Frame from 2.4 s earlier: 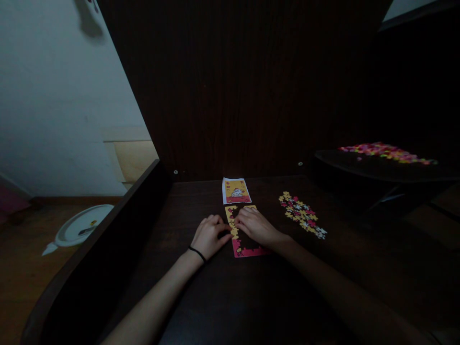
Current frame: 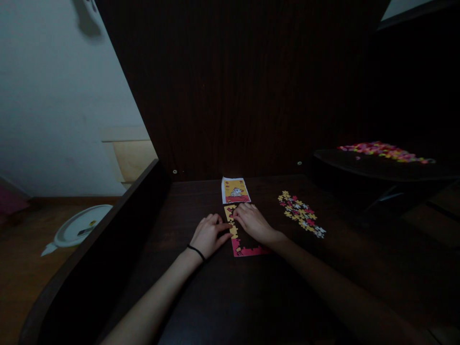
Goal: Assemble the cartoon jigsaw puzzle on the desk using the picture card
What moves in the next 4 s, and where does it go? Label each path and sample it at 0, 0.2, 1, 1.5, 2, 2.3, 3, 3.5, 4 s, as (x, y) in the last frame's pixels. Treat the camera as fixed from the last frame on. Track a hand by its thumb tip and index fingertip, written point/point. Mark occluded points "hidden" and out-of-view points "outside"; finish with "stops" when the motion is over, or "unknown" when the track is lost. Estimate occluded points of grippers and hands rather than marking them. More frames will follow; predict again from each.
left hand: (231, 234)/(232, 227) (231, 234)/(232, 227) (231, 236)/(232, 231) (231, 235)/(234, 229) (205, 217)/(212, 212) (210, 222)/(218, 218) (217, 235)/(218, 230) (216, 234)/(216, 227) (213, 233)/(214, 231)
right hand: (235, 215)/(235, 217) (234, 216)/(235, 218) (234, 218)/(235, 219) (249, 201)/(247, 201) (238, 215)/(231, 207) (234, 221)/(227, 212) (252, 197)/(248, 197) stops

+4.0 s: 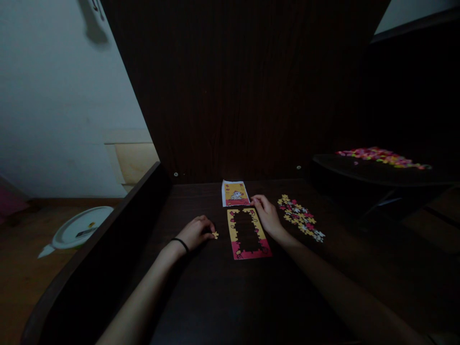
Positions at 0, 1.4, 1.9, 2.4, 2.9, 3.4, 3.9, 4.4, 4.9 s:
yellow puzzle piece: (216, 235) (232, 201) (241, 210) (240, 212) (243, 211) (242, 211) (243, 211) (242, 211) (248, 201)
left hand: (213, 236)/(213, 235) (230, 206)/(232, 204) (234, 224)/(240, 212) (236, 225)/(239, 215) (237, 224)/(242, 212) (240, 227)/(243, 213) (240, 226)/(243, 214) (238, 223)/(243, 212) (228, 216)/(232, 214)
right hand: (255, 199)/(251, 201) (236, 199)/(236, 200) (243, 207)/(241, 209) (243, 208)/(240, 211) (246, 208)/(244, 209) (246, 211)/(244, 211) (248, 209)/(243, 211) (243, 210)/(241, 211) (245, 204)/(246, 205)

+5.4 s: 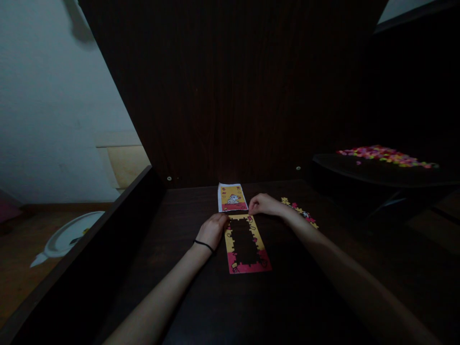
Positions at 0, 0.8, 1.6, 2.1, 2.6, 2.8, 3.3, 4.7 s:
yellow puzzle piece: (250, 215) (249, 217) (242, 216) (240, 217) (239, 216) (238, 216) (239, 217) hidden
left hand: (225, 224)/(228, 223) (227, 224)/(232, 218) (228, 224)/(236, 217) (228, 225)/(237, 217) (228, 225)/(236, 216) (225, 223)/(233, 214) (229, 232)/(228, 216) (237, 257)/(233, 222)
right hand: (250, 214)/(250, 214) (247, 215)/(249, 214) (244, 216)/(248, 214) (239, 216)/(248, 216) (240, 215)/(247, 215) (242, 212)/(247, 215) (252, 221)/(249, 216) (256, 251)/(246, 218)

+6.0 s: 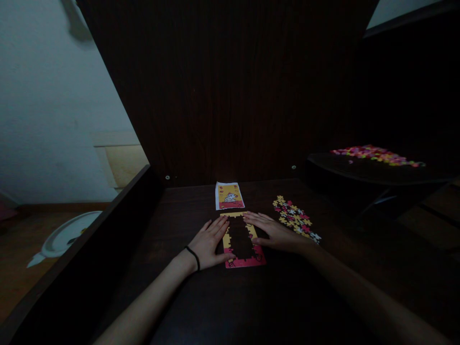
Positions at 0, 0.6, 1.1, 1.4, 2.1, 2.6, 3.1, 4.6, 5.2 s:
right hand: (252, 243)/(242, 220) (252, 243)/(242, 219) (253, 244)/(243, 219) (259, 256)/(244, 218) unknown

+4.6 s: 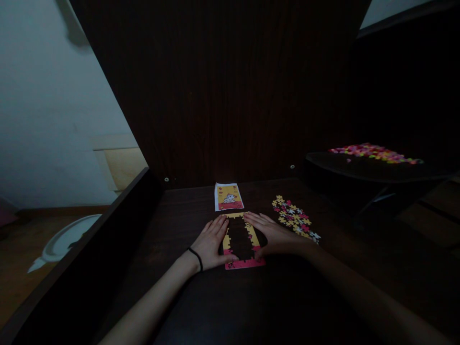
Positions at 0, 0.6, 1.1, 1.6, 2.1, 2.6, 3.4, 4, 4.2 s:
pink and white puzzle piece: hidden hidden (281, 205) (280, 205) (278, 206) (276, 208) (272, 211) stops
left hand: (238, 260)/(230, 221) (238, 259)/(229, 221) (219, 225)/(217, 211) (219, 224)/(216, 211) (219, 225)/(216, 209) (216, 223)/(214, 210) (211, 224)/(215, 211) stops
right hand: (256, 259)/(243, 216) (256, 258)/(243, 217) (276, 206)/(279, 207) (275, 209)/(278, 209) (275, 210)/(277, 209) (274, 208)/(276, 209) (276, 208)/(271, 209) (274, 210)/(269, 212) (274, 211)/(270, 213)

